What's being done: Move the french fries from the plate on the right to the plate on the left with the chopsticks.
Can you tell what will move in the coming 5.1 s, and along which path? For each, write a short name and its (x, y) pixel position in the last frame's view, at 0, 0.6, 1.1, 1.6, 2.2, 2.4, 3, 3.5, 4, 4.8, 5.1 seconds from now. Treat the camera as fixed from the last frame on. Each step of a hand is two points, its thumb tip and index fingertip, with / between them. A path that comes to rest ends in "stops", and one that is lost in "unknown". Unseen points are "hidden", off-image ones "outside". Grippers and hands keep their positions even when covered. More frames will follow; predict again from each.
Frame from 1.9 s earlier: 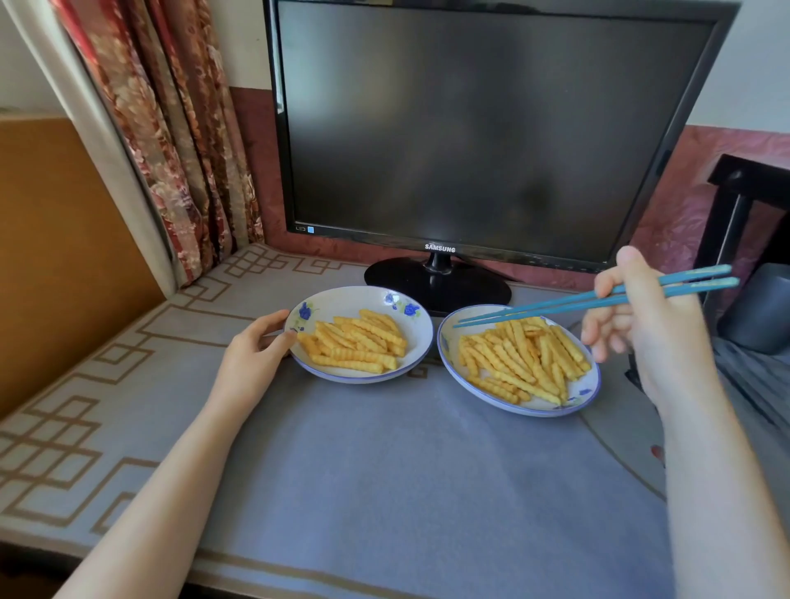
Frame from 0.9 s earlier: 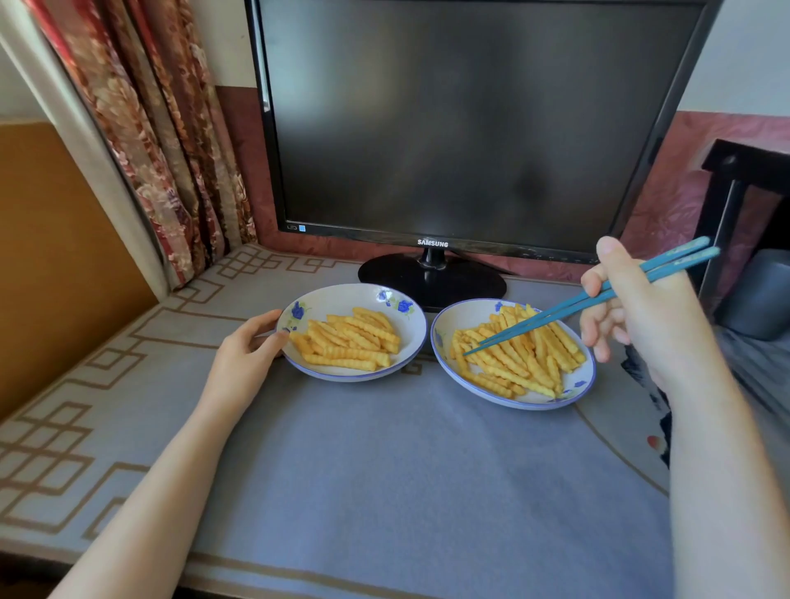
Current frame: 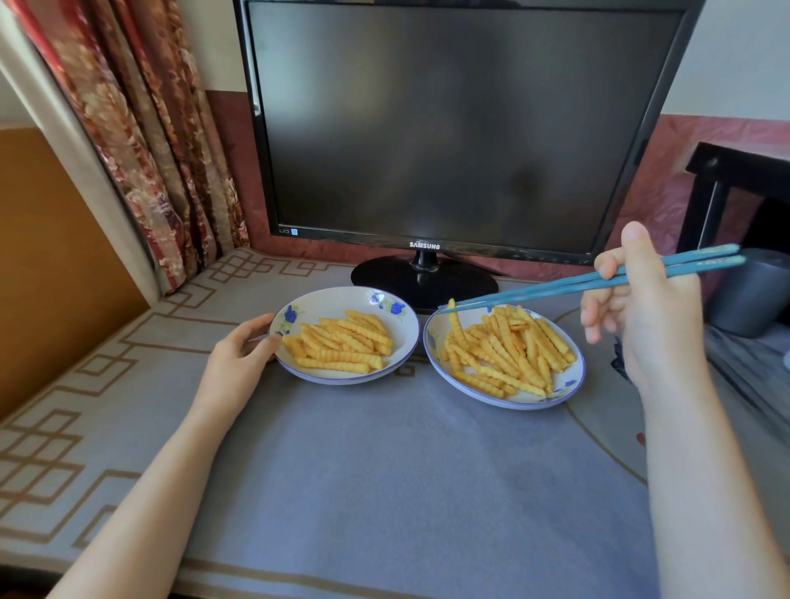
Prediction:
blue chopsticks: (590, 282) (456, 303) (561, 295) (594, 304) (602, 301) (600, 286) (439, 317) (497, 298) (586, 306) (583, 290) (483, 304)
long crinkle-cut fry: (457, 324) (374, 325) stops
long curved crinkle-cut fry: hidden hidden hidden (467, 348) (469, 343) (455, 313) (335, 336) stops
short crinkle-cut fry: (452, 356) (452, 356) (452, 356) (452, 356) (452, 356) (452, 356) hidden hidden (453, 355) (443, 307) (386, 307)
right hand: (637, 225)/(606, 276) (482, 260)/(464, 303) (585, 242)/(568, 286) (617, 247)/(602, 294) (638, 240)/(614, 291) (648, 235)/(615, 280) (470, 272)/(453, 318) (527, 251)/(508, 296) (608, 249)/(594, 296) (621, 244)/(595, 285) (507, 263)/(485, 306)

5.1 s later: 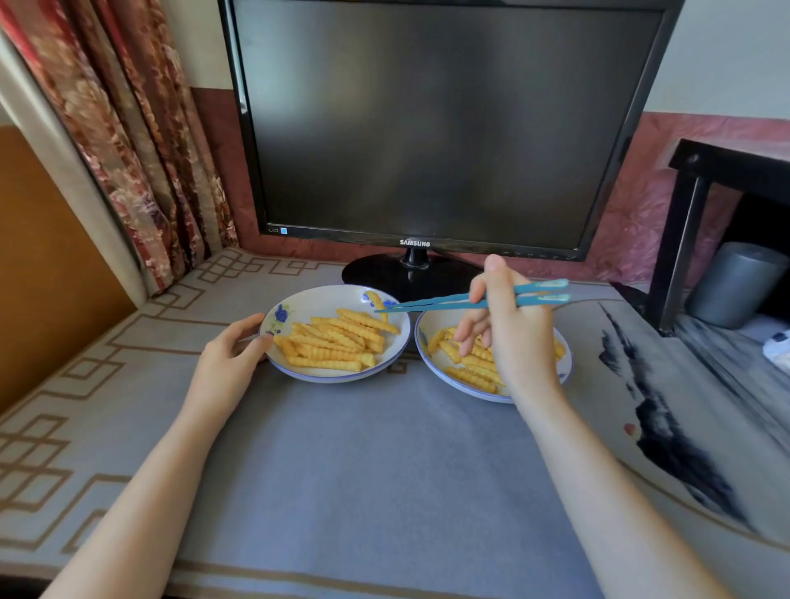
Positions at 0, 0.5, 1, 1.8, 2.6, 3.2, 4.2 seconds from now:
blue chopsticks: (473, 300) (507, 291) (546, 299) (494, 296) (534, 290) (586, 285) (555, 286)
short crinkle-cut fry: (434, 342) (434, 342) (434, 342) (390, 296) (372, 315) stops
right hand: (496, 259)/(475, 301) (534, 245)/(513, 289) (571, 243)/(556, 291) (523, 255)/(497, 298) (558, 241)/(538, 286) (600, 233)/(585, 280) (581, 231)/(558, 283)

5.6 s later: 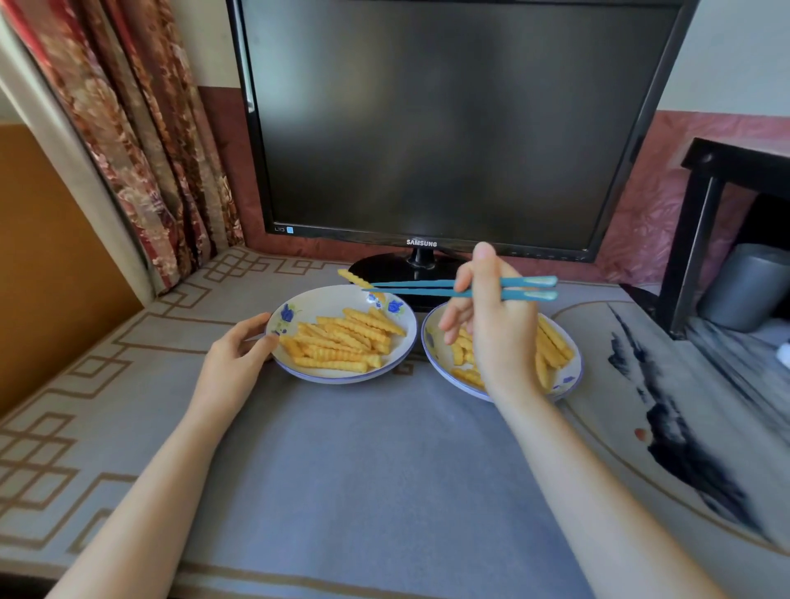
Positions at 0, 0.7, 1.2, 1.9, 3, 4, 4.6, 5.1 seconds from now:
blue chopsticks: (459, 288) (507, 282) (590, 290) (600, 283) (581, 287) (404, 316) (553, 293) (572, 302)
long crinkle-cut fry: (363, 285) (356, 314) (356, 314) (356, 314) (356, 314) hidden hidden hidden
long bent crinkle-cut fry: hidden hidden (502, 344) (471, 315) (488, 342) stops
crinkle-cut fry: hidden hidden hidden (469, 333) (449, 313) (330, 315) stops
right hand: (482, 249)/(460, 291) (531, 237)/(510, 279) (607, 240)/(589, 284) (630, 225)/(600, 277) (615, 232)/(584, 283) (414, 281)/(405, 320) (582, 247)/(563, 285) (595, 250)/(584, 293)

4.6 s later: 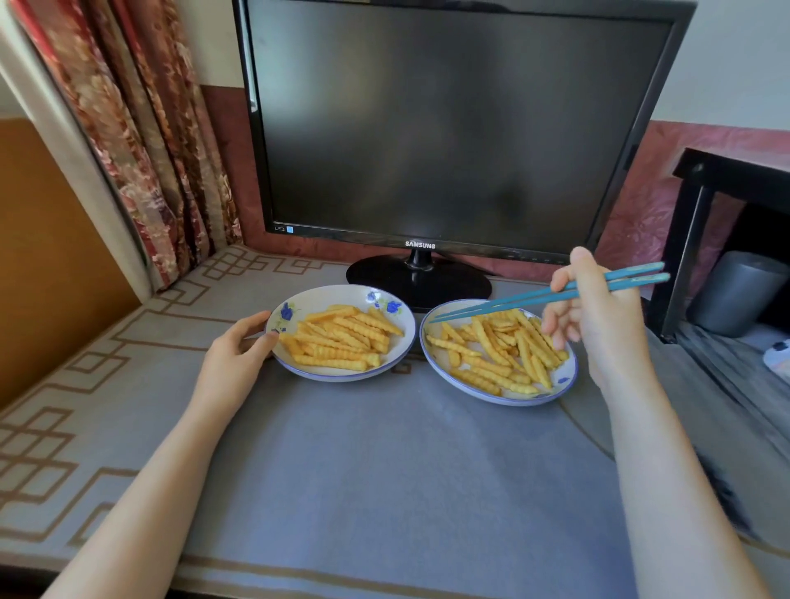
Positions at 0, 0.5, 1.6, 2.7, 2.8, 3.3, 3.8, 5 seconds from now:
blue chopsticks: (549, 295) (568, 304) (462, 300) (562, 298) (557, 301) (556, 287) (454, 308) (552, 301)
crinkle-cut fry: (452, 346) (453, 346) (378, 305) (371, 314) (371, 314) (371, 314) hidden hidden
short crinkle-cut fry: (453, 333) (453, 333) (453, 333) (453, 333) (451, 334) (432, 304) (367, 303) (368, 311)
right hand: (578, 251)/(560, 288) (591, 254)/(580, 295) (482, 261)/(464, 302) (576, 250)/(563, 290) (571, 251)/(557, 295) (585, 239)/(558, 284) (472, 274)/(456, 316) (566, 250)/(551, 295)

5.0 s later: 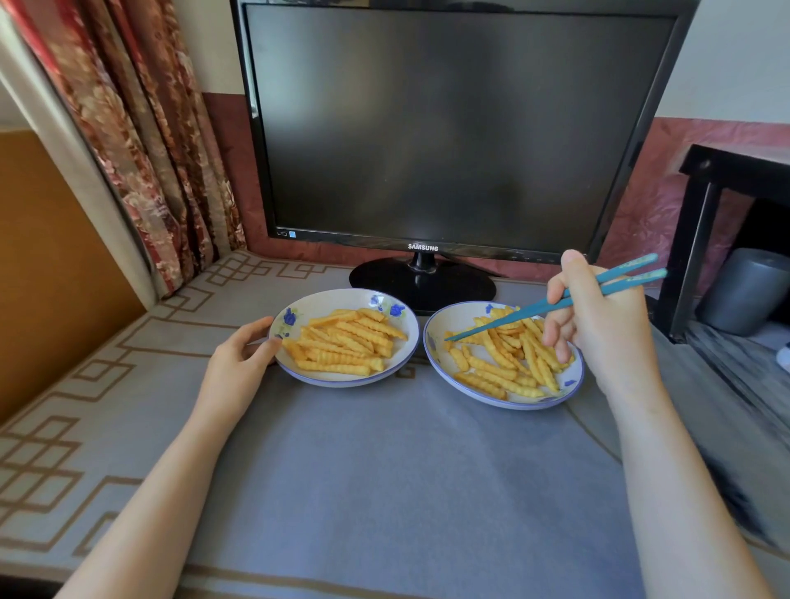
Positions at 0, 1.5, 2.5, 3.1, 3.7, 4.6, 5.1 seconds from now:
blue chopsticks: (557, 303) (421, 329) (592, 291) (607, 297) (610, 305) (587, 283) (457, 319)
long bent crinkle-cut fry: (492, 350) (492, 350) (492, 350) (492, 350) (488, 344) (436, 298) (356, 330)
small crinkle-cut fry: (449, 342) (329, 333) (324, 333) hidden hidden hidden hidden
right hand: (570, 251)/(555, 297) (436, 292)/(425, 331) (615, 243)/(593, 283) (621, 245)/(608, 289) (618, 250)/(609, 297) (628, 233)/(599, 279) (475, 274)/(463, 320)

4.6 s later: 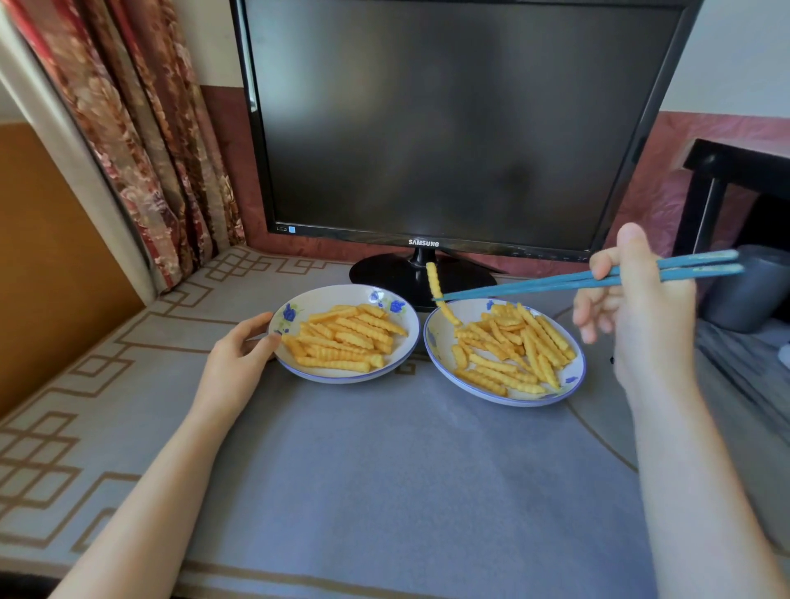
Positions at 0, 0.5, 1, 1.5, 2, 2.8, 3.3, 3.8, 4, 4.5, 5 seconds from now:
blue chopsticks: (590, 279) (458, 315) (572, 295) (601, 299) (568, 284) (426, 328) (536, 289) (580, 296) (591, 294) (571, 299) (554, 296)
long bent crinkle-cut fry: (437, 294) (356, 326) (356, 324) (356, 324) (356, 324) hidden hidden hidden hidden hidden hidden
curved crinkle-cut fry: hidden hidden (499, 336) (495, 338) (433, 299) (349, 319) stops
crinkle-cut fry: hidden hidden hidden hidden hidden hidden hidden hidden hidden (484, 330) (461, 322)
right hand: (632, 228)/(602, 275) (476, 270)/(463, 316) (591, 246)/(575, 290) (618, 246)/(601, 294) (612, 233)/(578, 280) (434, 290)/(421, 334) (563, 246)/(540, 287) (600, 248)/(578, 291) (615, 244)/(589, 286) (582, 247)/(565, 298) (573, 246)/(551, 295)

